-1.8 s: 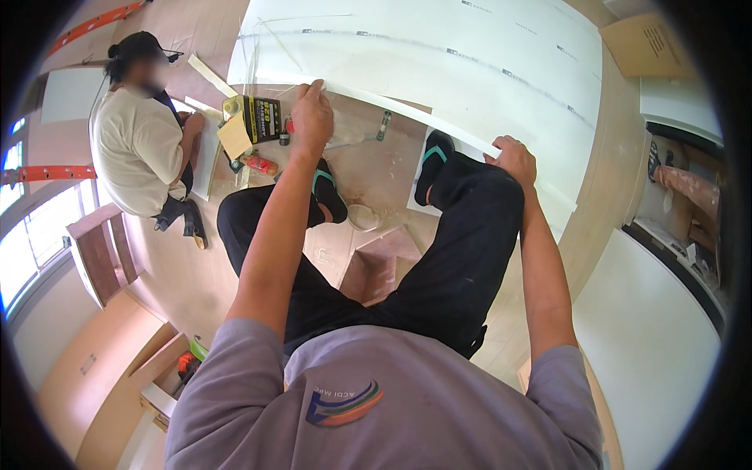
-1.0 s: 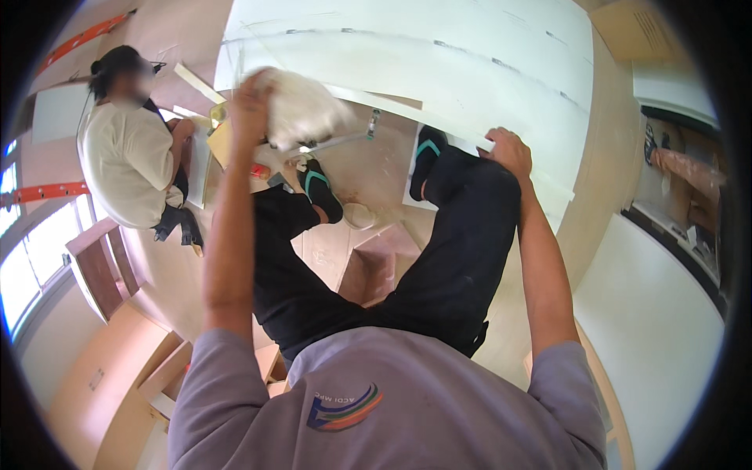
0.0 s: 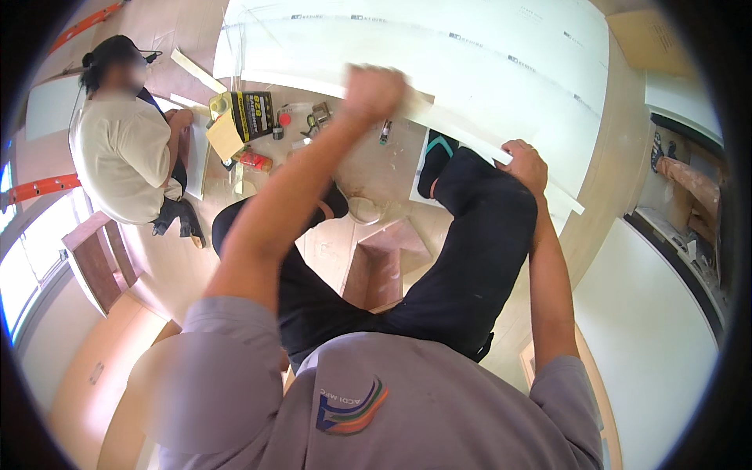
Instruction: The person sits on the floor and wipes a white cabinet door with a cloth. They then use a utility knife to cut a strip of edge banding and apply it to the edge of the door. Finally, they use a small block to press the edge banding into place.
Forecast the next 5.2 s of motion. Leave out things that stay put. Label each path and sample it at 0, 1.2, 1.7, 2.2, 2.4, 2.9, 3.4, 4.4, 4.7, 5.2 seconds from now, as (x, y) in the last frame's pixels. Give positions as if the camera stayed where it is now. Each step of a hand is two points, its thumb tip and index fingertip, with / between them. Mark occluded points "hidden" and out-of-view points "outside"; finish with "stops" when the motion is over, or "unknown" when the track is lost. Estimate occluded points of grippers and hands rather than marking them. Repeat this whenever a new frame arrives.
white cabinet door: (432, 117) (431, 119) (403, 106) (452, 125) (433, 120) (479, 112) (485, 109) (462, 100) stops
white cloth: (405, 99) (413, 106) (283, 72) (429, 109) (478, 134) (501, 118) (469, 85) (552, 140) (490, 104) (533, 145)
left hand: (394, 83)/(383, 88) (399, 91)/(390, 93) (276, 58)/(269, 63) (424, 92)/(411, 97) (472, 115)/(459, 117) (496, 95)/(490, 87) (435, 67)/(417, 60) (406, 60)/(391, 63) (404, 64)/(389, 67) (406, 65)/(390, 69)
right hand: (497, 163)/(506, 150) (494, 164)/(505, 152) (498, 163)/(505, 152) (494, 157)/(499, 150) (492, 154)/(496, 148) (490, 136)/(519, 96) (454, 101)/(466, 94) (558, 143)/(566, 132) (495, 112)/(503, 104) (534, 150)/(535, 144)

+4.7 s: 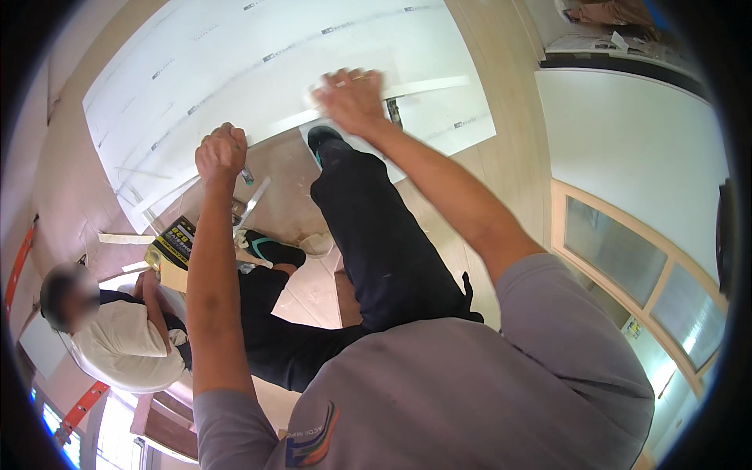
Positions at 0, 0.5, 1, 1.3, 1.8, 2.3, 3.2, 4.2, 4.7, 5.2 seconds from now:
white cloth: (320, 94) (387, 88) (388, 94) (349, 101) (358, 100) (385, 99) (387, 99) (440, 86) (448, 83) (356, 105)
right hand: (328, 96)/(331, 83) (390, 93)/(390, 86) (380, 98)/(385, 97) (359, 102)/(358, 99) (363, 102)/(366, 101) (389, 101)/(389, 98) (401, 108)/(395, 98) (433, 102)/(429, 85) (446, 100)/(440, 81) (376, 111)/(366, 95)

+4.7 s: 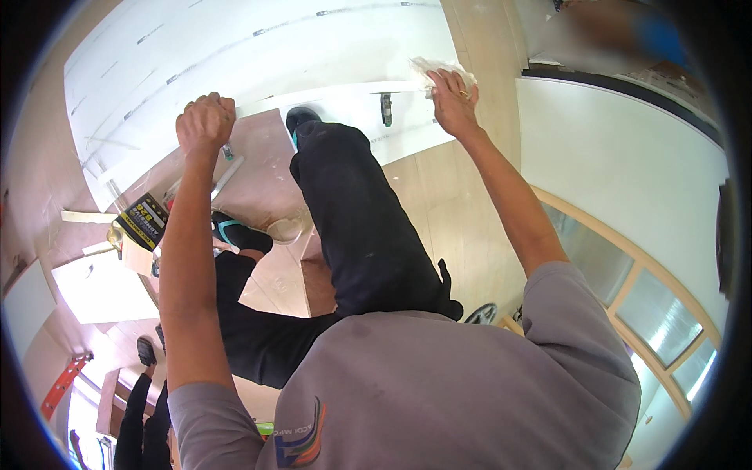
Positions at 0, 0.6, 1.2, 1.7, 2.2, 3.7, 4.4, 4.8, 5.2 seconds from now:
white cabinet door: (289, 98) (286, 96) (282, 94) (258, 104) (256, 103) (208, 129) (188, 134) (192, 137) (217, 131)
white cloth: (437, 75) (345, 86) (477, 141) (397, 311) (396, 292) stops
left hand: (221, 98)/(214, 108) (217, 100)/(208, 113) (218, 96)/(210, 106) (250, 120)/(232, 100) (254, 120)/(236, 104) (113, 156)/(113, 157) (114, 162)/(113, 161) (115, 165)/(113, 162) (115, 176)/(116, 175)
right hand: (435, 92)/(431, 72) (365, 93)/(356, 77) (504, 135)/(490, 128) (417, 314)/(398, 288) (341, 98)/(329, 70) (337, 91)/(336, 73) (194, 130)/(194, 107) (177, 144)/(173, 131) (176, 157)/(175, 153)

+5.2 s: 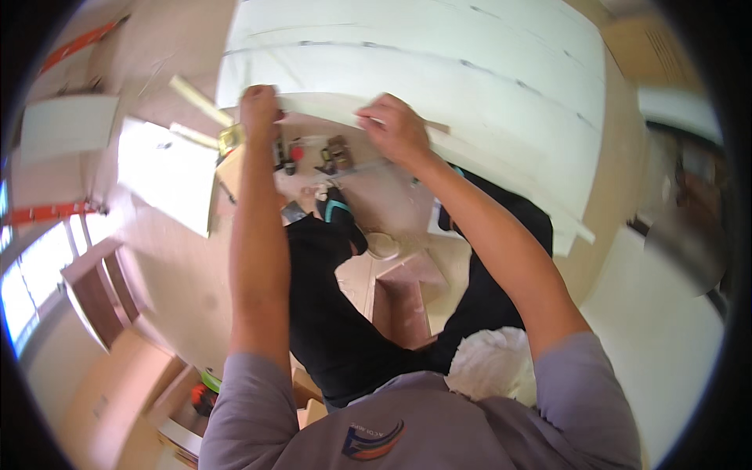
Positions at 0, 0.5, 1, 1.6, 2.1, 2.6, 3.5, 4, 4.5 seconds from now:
white cabinet door: (405, 127) (450, 146) (444, 132) (454, 134) (447, 143) (443, 140) (440, 256) (418, 282) (416, 285)
left hand: (271, 87)/(270, 88) (260, 84)/(258, 86) (266, 74)/(262, 77) (270, 68)/(266, 89) (336, 84)/(336, 94) (331, 105)/(326, 102) (258, 322)/(253, 292) (284, 343)/(283, 322) (284, 335)/(285, 316)
right hand: (362, 121)/(361, 116) (408, 138)/(411, 132) (561, 198)/(563, 194) (549, 191)/(562, 176) (554, 192)/(523, 206) (530, 186)/(522, 180) (539, 294)/(537, 266) (562, 316)/(551, 314) (397, 364)/(378, 347)

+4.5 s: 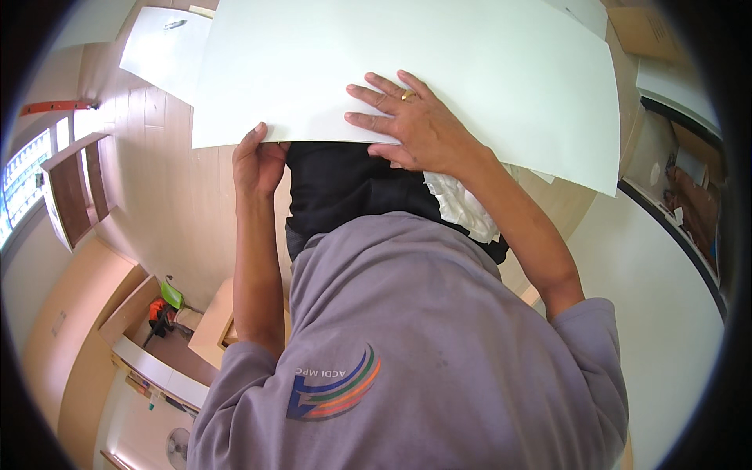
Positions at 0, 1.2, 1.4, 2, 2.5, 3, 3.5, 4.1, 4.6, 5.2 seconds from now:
white cabinet door: (405, 68) (403, 65) (402, 61) (400, 43) (445, 59) (475, 63) (447, 37) (421, 40) (408, 24) (376, 16)
left hand: (258, 127)/(264, 112) (356, 136)/(341, 92) (345, 133)/(335, 98) (193, 121)/(186, 107) (235, 140)/(237, 114) (291, 43)/(274, 19) (312, 49)/(294, 22) (246, 59)/(210, 46) (249, 42)/(247, 56) (247, 55)/(250, 65)
right hand: (376, 149)/(359, 117) (381, 138)/(367, 111) (382, 132)/(368, 108) (388, 129)/(376, 109) (369, 135)/(360, 108) (347, 113)/(337, 77) (523, 142)/(524, 109) unknown

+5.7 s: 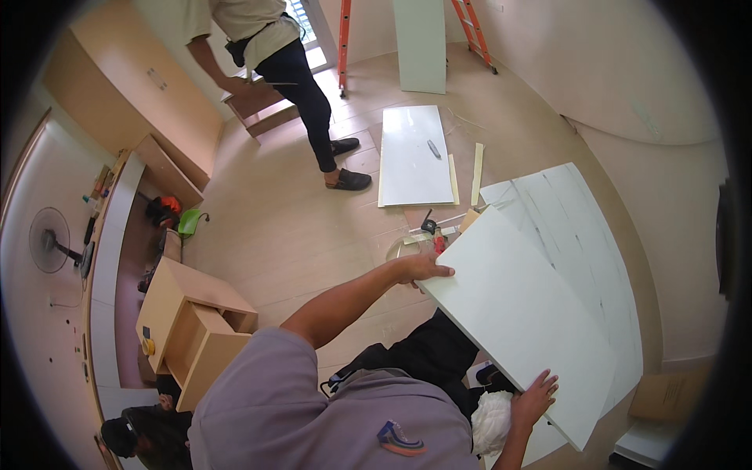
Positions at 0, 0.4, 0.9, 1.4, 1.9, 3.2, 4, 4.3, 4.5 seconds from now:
white cabinet door: (529, 311) (520, 307) (512, 332) (514, 336) (488, 324) (489, 327) (511, 322) (510, 323) (518, 323)
left hand: (454, 273)/(443, 269) (444, 294)/(436, 286) (446, 205)/(439, 203) (483, 242)/(465, 237) (447, 240)/(425, 227) (415, 265)/(403, 272) (429, 337)/(430, 343) (447, 360)/(444, 364) (459, 376)/(455, 378)
right hand: (520, 393)/(551, 372) (518, 382)/(537, 356) (524, 398)/(536, 367) (531, 399)/(540, 372) (532, 384)/(539, 356) (540, 368)/(552, 350) (569, 333)/(570, 327) (571, 332)/(569, 331) (571, 327)/(568, 334)

